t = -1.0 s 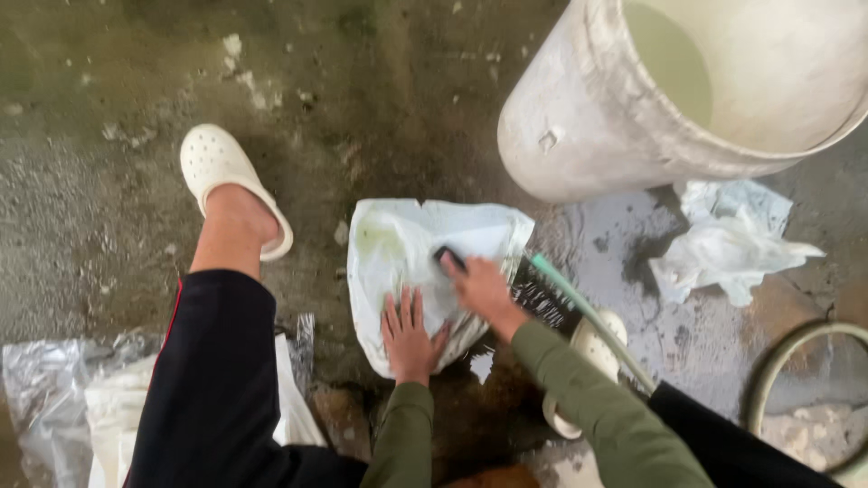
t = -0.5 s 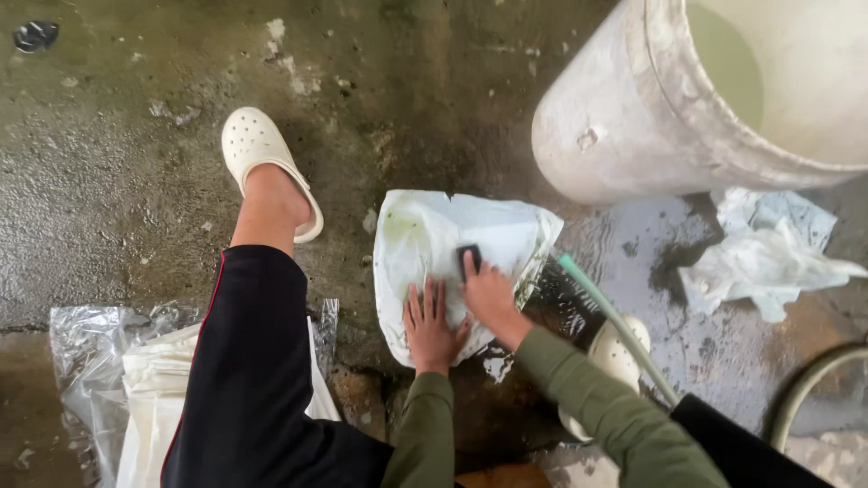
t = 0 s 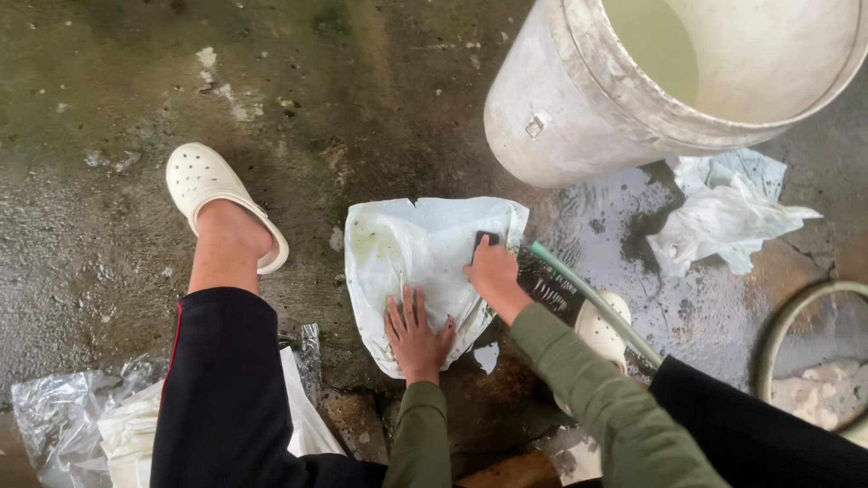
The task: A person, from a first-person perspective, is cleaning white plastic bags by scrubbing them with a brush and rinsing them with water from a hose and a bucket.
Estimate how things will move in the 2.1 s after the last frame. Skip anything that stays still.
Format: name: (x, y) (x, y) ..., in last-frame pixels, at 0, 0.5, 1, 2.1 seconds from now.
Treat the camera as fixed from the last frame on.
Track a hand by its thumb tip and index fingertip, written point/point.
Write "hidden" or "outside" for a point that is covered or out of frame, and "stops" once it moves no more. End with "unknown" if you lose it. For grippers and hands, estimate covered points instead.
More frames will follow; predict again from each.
small black scrub brush: (484, 244) (499, 243) (491, 275) (488, 225)
left hand: (454, 322)/(419, 290) (453, 320)/(420, 289) (452, 302)/(437, 270) (407, 263)/(426, 256)
right hand: (466, 268)/(489, 242) (483, 275)/(501, 241) (494, 298)/(489, 266) (484, 256)/(481, 228)

